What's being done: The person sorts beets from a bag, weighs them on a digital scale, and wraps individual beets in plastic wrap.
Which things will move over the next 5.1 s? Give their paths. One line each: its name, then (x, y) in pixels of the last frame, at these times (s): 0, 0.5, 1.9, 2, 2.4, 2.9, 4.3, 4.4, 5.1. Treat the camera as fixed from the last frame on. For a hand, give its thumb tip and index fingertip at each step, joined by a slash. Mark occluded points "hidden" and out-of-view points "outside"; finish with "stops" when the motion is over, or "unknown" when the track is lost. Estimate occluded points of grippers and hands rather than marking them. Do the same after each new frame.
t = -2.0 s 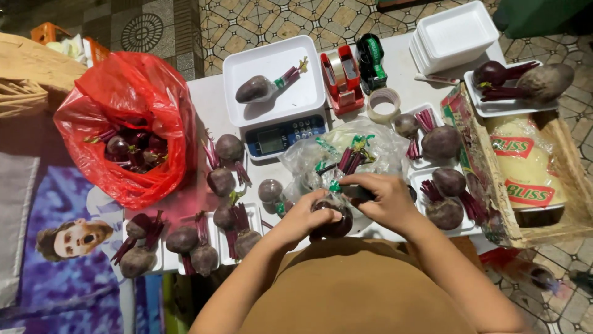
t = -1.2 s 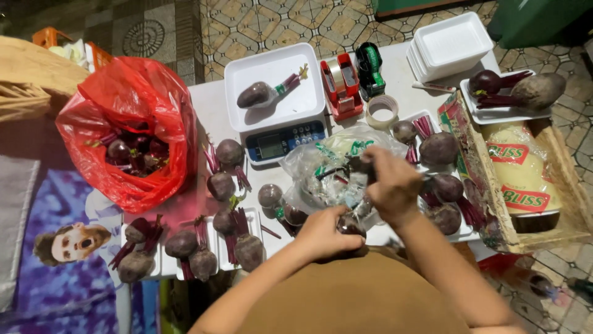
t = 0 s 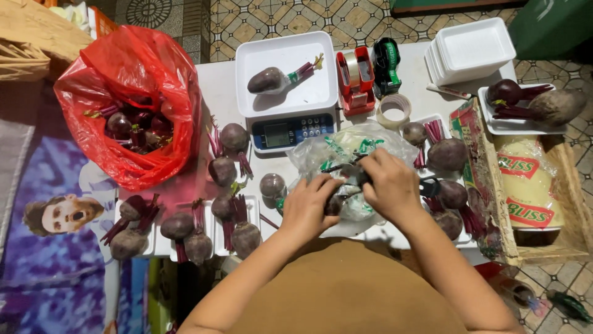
beet with purple stalks: (332, 201) (332, 198) (322, 200) (320, 202) (329, 212) (316, 213) (348, 199) (349, 197) (343, 199)
black knife: (359, 171) (423, 155) (359, 186) (355, 185) (383, 138) (417, 121) (379, 172) (369, 178) (360, 178)
clear plastic wrap: (336, 195) (338, 188) (321, 184) (320, 186) (338, 193) hidden (348, 181) (345, 179) (342, 181)
left hand: (337, 219)/(341, 184) (344, 218)/(334, 182) (309, 198)/(319, 178) (305, 198)/(318, 177) (330, 196)/(329, 198) (326, 203)/(344, 187) (332, 178)/(343, 181) stops
right hand: (368, 182)/(362, 168) (404, 153)/(406, 148) (342, 169)/(343, 171) (340, 167)/(343, 172) (362, 150)/(367, 152) (397, 118)/(396, 122) (360, 175)/(355, 166) (352, 180)/(350, 169) (352, 176)/(350, 174)

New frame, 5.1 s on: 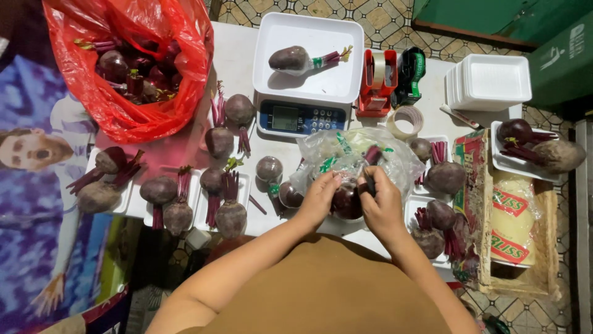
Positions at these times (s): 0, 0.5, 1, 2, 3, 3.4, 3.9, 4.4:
beet with purple stalks: (347, 200) (357, 187) (367, 191) (390, 180) (380, 186) (396, 183) (408, 190) (402, 183)
black knife: (370, 184) (378, 202) (389, 202) (405, 191) (407, 194) (408, 196) (398, 219) (401, 211)
clear plastic wrap: (350, 182) (359, 174) (364, 176) (379, 170) (375, 173) (384, 170) (392, 175) (400, 175)
left hand: (339, 177)/(348, 183) (334, 172)/(346, 174) (355, 164)/(346, 156) (369, 196)/(363, 195) (370, 181)/(364, 178) (353, 179)/(348, 178) (329, 161)/(329, 162) (355, 176)/(351, 156)
right hand: (363, 180)/(361, 177) (355, 195)/(368, 168) (359, 201)/(374, 168) (374, 180)/(400, 163) (355, 191)/(388, 169) (383, 177)/(402, 161) (427, 196)/(412, 175) (409, 191)/(410, 166)

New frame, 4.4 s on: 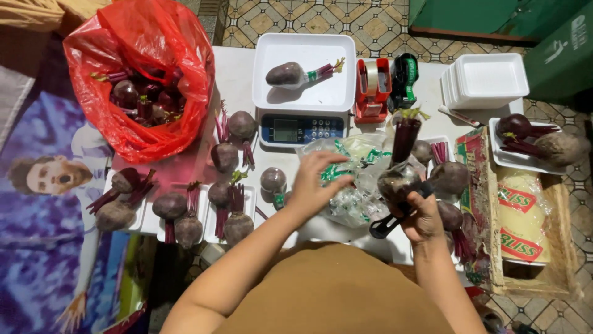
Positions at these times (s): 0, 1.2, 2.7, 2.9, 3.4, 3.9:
beet with purple stalks: (400, 184) (390, 176) (341, 175) (338, 173) (346, 186) (356, 180)
black knife: (402, 212) (404, 198) (380, 200) (388, 199) stops
clear plastic wrap: (397, 175) (389, 170) (347, 171) (357, 175) (371, 178) (377, 174)
left hand: (353, 179)/(348, 160) (329, 183)/(321, 169) (355, 180)/(335, 166) (342, 169)/(336, 162) (341, 188)/(347, 164) (348, 182)/(346, 150)
right hand: (408, 191)/(407, 167) (400, 180)/(402, 165) (358, 182)/(361, 186) (377, 180)/(377, 184) (392, 173)/(387, 175) (375, 181)/(373, 182)

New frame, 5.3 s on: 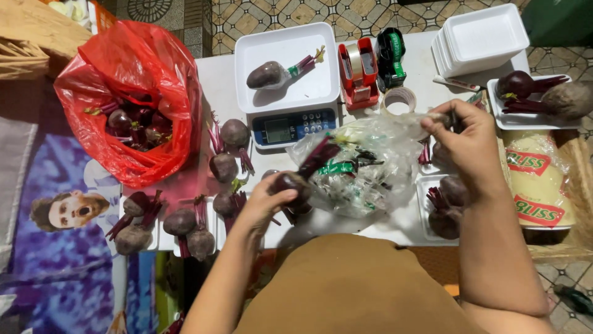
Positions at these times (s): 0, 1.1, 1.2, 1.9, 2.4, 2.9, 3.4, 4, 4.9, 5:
beet with purple stalks: (290, 190) (288, 188) (291, 189) (303, 192) (304, 194) (302, 195) (305, 195) (304, 195) (311, 198) (312, 198)
black knife: (455, 122) (362, 174) (359, 175) (347, 189) (337, 188) (338, 188) (336, 188) (336, 188) (340, 190) (342, 189)
clear plastic wrap: (412, 124) (348, 169) (345, 170) hidden hidden hidden hidden hidden hidden hidden
left hand: (295, 194)/(296, 176) (285, 183)/(286, 174) (290, 185)/(287, 173) (319, 205)/(295, 172) (324, 209)/(297, 173) (324, 209)/(295, 174) (324, 208)/(297, 174) (325, 207)/(295, 178) (330, 213)/(305, 182) (331, 211)/(304, 180)
right hand: (421, 122)/(430, 119) (359, 188)/(353, 169) (357, 187)/(348, 168) (351, 190)/(336, 176) (341, 192)/(332, 179) (343, 193)/(335, 187) (340, 191)/(332, 187) (339, 190)/(332, 182) (338, 192)/(335, 186) (342, 191)/(337, 187)

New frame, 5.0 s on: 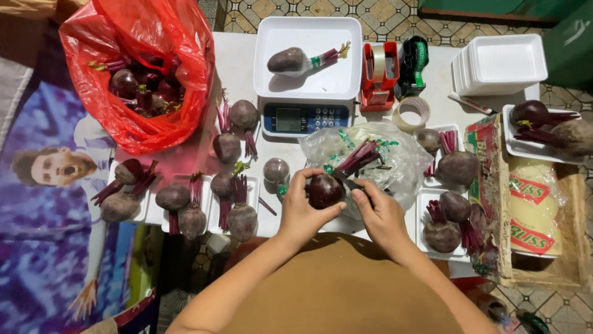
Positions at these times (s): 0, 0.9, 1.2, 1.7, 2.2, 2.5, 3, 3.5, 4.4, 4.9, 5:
beet with purple stalks: (325, 191) (340, 187) (327, 185) (325, 184) (326, 184) (327, 185) (326, 183) (327, 182) (327, 183) (338, 188) (338, 189)
black knife: (355, 187) (375, 191) (371, 188) (353, 188) (353, 189) (353, 189) (353, 190) (351, 188) (363, 196) (373, 195) (370, 195)
left hand: (342, 208)/(319, 172) (333, 179)/(320, 164) (335, 182)/(328, 172) (345, 199)/(320, 162) (346, 201)/(323, 161) (347, 204)/(324, 161) (344, 204)/(323, 158) (338, 196)/(329, 165) (343, 199)/(323, 164) (332, 183)/(341, 184) (337, 186)/(342, 180)
right hand: (356, 189)/(350, 184) (352, 194)/(360, 184) (358, 192)/(360, 182) (358, 193)/(349, 178) (358, 192)/(351, 180) (357, 192)/(350, 180) (356, 194)/(352, 182) (357, 195)/(348, 186) (354, 191)/(348, 184) (354, 194)/(357, 193) (355, 197)/(355, 196)

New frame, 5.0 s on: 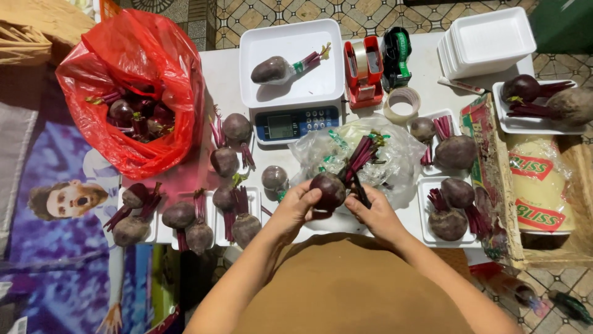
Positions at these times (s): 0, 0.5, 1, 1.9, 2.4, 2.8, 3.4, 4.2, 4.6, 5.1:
left hand: (324, 189)/(331, 181) (323, 198)/(314, 164) (317, 193)/(321, 170) (334, 219)/(318, 171) (338, 215)/(317, 175) (337, 218)/(319, 177) (338, 218)/(320, 178) (330, 207)/(320, 176) (329, 208)/(320, 173) (327, 208)/(318, 171)
right hand: (346, 197)/(346, 196) (358, 197)/(348, 194) (362, 196)/(353, 192) (354, 199)/(344, 192) (355, 197)/(349, 186) (355, 198)/(347, 194) (355, 198)/(352, 191) (368, 189)/(362, 184) (359, 198)/(350, 195) (359, 200)/(350, 194)

